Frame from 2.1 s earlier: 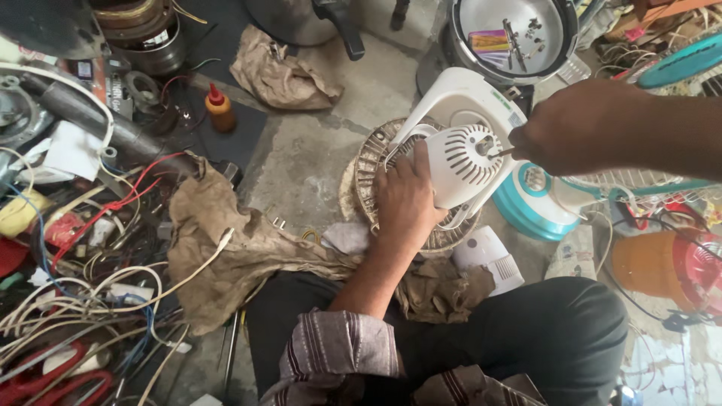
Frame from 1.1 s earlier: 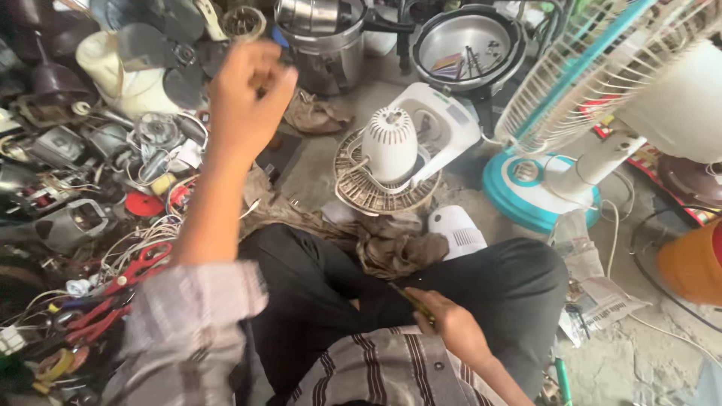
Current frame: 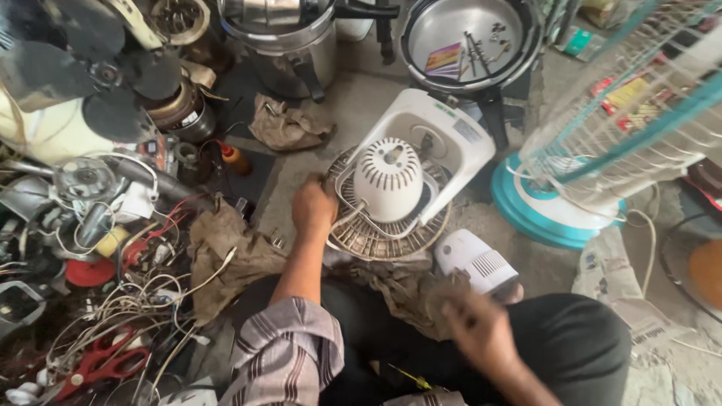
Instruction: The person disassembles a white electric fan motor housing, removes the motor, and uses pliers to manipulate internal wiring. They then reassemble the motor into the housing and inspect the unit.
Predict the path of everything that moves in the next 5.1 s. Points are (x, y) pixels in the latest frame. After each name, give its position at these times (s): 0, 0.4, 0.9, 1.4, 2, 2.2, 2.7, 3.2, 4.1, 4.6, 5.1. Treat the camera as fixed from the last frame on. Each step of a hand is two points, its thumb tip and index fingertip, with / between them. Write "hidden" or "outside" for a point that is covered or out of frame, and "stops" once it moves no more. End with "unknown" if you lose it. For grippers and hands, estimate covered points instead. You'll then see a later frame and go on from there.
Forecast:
white fan motor housing with bracket: (408, 167) (400, 164) (386, 167) (373, 211) (385, 193) (380, 198) (390, 203) (394, 208) (440, 185) (441, 184) (449, 204)
left hand: (332, 180)/(323, 182) (339, 185)/(337, 178) (300, 175)/(292, 155) (336, 138)/(317, 135) (388, 92)/(357, 92) (387, 99)/(354, 95) (408, 113)/(378, 101) (420, 121)/(387, 101) (399, 112)/(428, 126) (406, 113)/(421, 126) (474, 131)/(446, 131)
right hand: (446, 309)/(446, 292) (435, 183)/(448, 183) (433, 186)/(430, 174) (378, 218)/(364, 218) (403, 248)/(431, 198) (390, 227)/(409, 189) (452, 183)/(443, 155) (420, 227)/(430, 188) (457, 164)/(524, 118) (475, 168)/(523, 127) (499, 209)/(470, 190)

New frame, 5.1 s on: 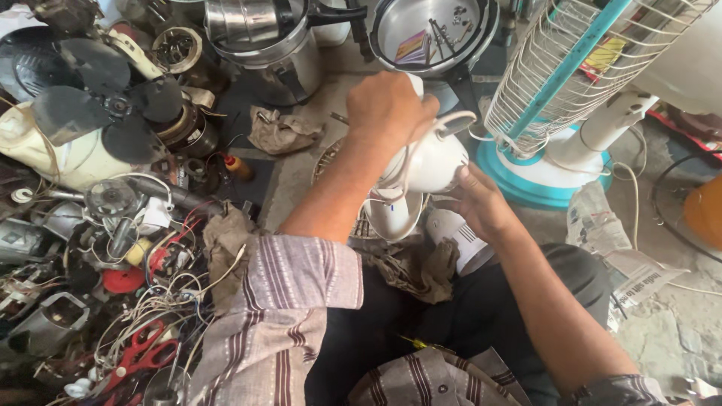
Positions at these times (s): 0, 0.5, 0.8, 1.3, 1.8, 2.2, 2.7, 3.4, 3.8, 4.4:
white fan motor housing with bracket: (415, 167) (410, 167) (408, 162) (416, 158) (402, 154) (413, 153) (410, 146) (379, 153) (342, 162) (335, 175)
left hand: (428, 99)/(406, 105) (443, 105)/(416, 107) (346, 92)/(345, 77) (374, 151)/(389, 142) (348, 151)/(376, 134) (379, 182)/(383, 162) (384, 196)/(382, 172) (385, 171)/(373, 155) (354, 176)/(356, 173) (349, 173)/(355, 171)
right hand: (465, 168)/(442, 158) (452, 170)/(430, 172) (458, 154)/(428, 164) (454, 153)/(436, 149) (437, 173)/(430, 169) (452, 161)/(427, 185) (450, 133)/(428, 135) (423, 146)/(412, 156) (373, 179)/(372, 143) (362, 180)/(371, 131)

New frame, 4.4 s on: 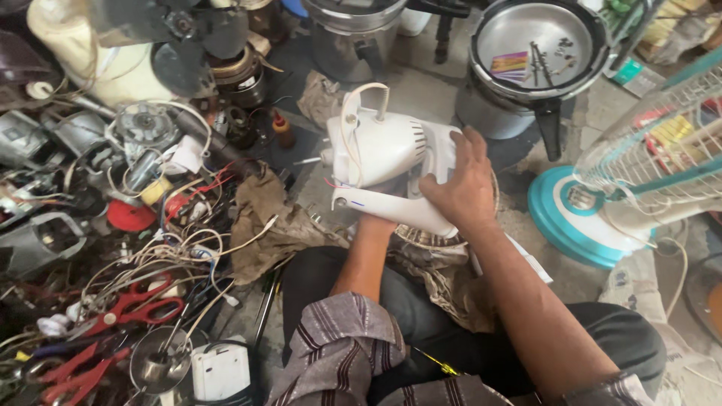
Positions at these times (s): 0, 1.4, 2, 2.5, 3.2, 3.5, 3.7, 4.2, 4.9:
white fan motor housing with bracket: (390, 164) (395, 167) (404, 169) (425, 173) (427, 177) (432, 177) (431, 180) (435, 192) (430, 189)
left hand: (400, 165)/(402, 163) (404, 173)/(408, 174) (411, 181)/(418, 183) (433, 184)/(446, 186) (411, 220)/(436, 212) (428, 248)/(434, 248) (426, 197)/(434, 181) (437, 184)/(448, 132) (428, 212)/(446, 164)
right hand: (428, 178)/(456, 131) (431, 184)/(482, 138) (436, 184)/(473, 148) (462, 187)/(496, 157) (464, 191)/(494, 155) (466, 193)/(495, 158) (471, 196)/(490, 169) (483, 202)/(473, 182) (474, 200)/(472, 182)

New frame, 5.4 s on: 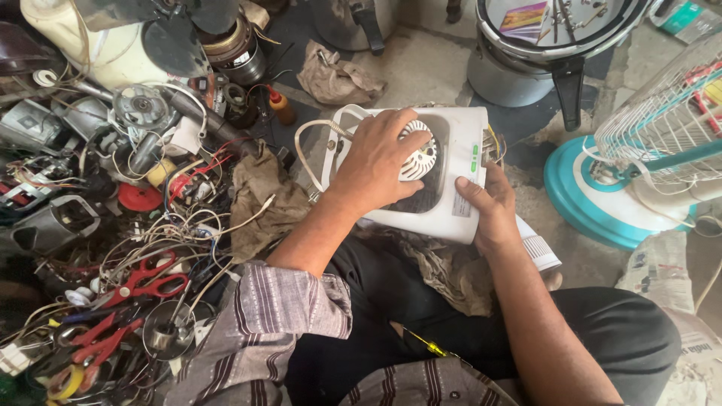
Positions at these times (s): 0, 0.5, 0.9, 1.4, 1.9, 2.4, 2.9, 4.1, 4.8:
white fan motor housing with bracket: (413, 169) (413, 169) (409, 166) (404, 161) (403, 152) (384, 138) (441, 103) (462, 122) (480, 116)
left hand: (418, 186)/(428, 136) (415, 193)/(418, 126) (413, 199)/(408, 134) (418, 186)/(390, 126) (415, 177)/(379, 124) (402, 155)/(363, 98) (455, 121)/(406, 62) (457, 137)/(455, 98) (466, 136)/(465, 105)
right hand: (462, 182)/(469, 159) (461, 179)/(466, 155) (456, 172)/(465, 143) (454, 164)/(463, 130) (438, 172)/(446, 130) (417, 152)/(419, 101) (468, 100)/(467, 45) (516, 113)/(512, 80) (525, 119)/(558, 70)

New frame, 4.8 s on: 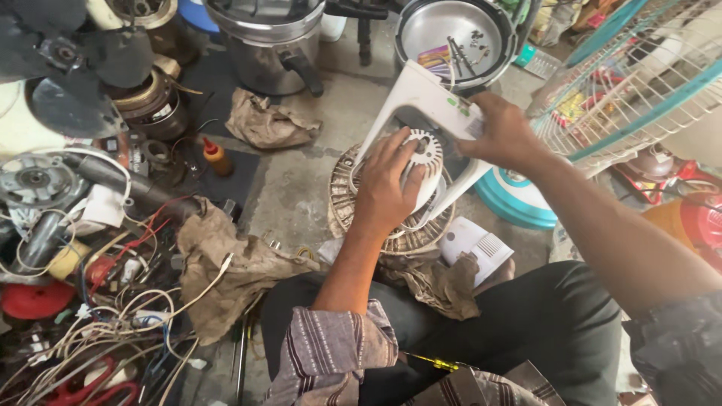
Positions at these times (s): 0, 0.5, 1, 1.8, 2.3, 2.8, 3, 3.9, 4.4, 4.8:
white fan motor housing with bracket: (424, 149) (419, 148) (423, 152) (409, 164) (397, 169) stops
left hand: (422, 168)/(414, 141) (420, 166)/(414, 138) (419, 167)/(410, 138) (369, 152)/(367, 140) (333, 161)/(335, 159) stops
right hand: (459, 145)/(471, 102) (452, 158)/(463, 114) (471, 147)/(480, 100) (454, 153)/(469, 117) (451, 153)/(475, 132) (450, 154)/(472, 135) stops

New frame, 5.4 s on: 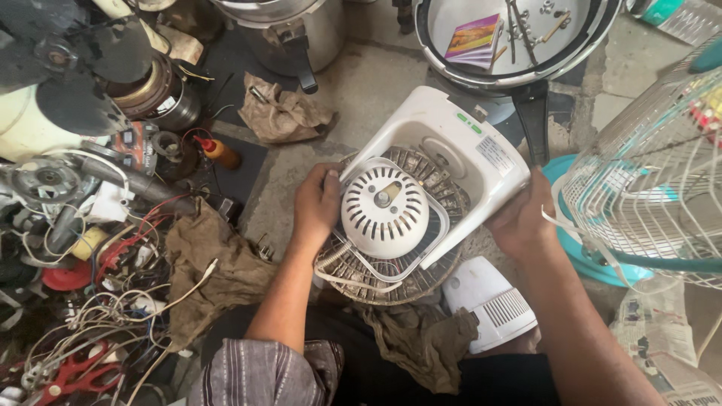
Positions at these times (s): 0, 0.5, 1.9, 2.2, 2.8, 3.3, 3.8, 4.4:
white fan motor housing with bracket: (410, 189) (406, 173) (414, 177) (417, 179) (414, 181) (421, 181) (421, 183) (417, 189)
left hand: (332, 173)/(340, 168) (488, 255)/(485, 214) (430, 154)/(448, 154) (449, 162)/(444, 144) (461, 181)/(440, 145) (466, 183)/(447, 142) (465, 208)/(454, 156) (526, 216)/(448, 173)
right hand: (534, 169)/(495, 159) (531, 163)/(494, 152) (545, 179)/(503, 154) (545, 179)/(503, 153) (539, 182)/(497, 157) (561, 186)/(502, 157) (526, 133)/(475, 134) (499, 132)/(464, 132)

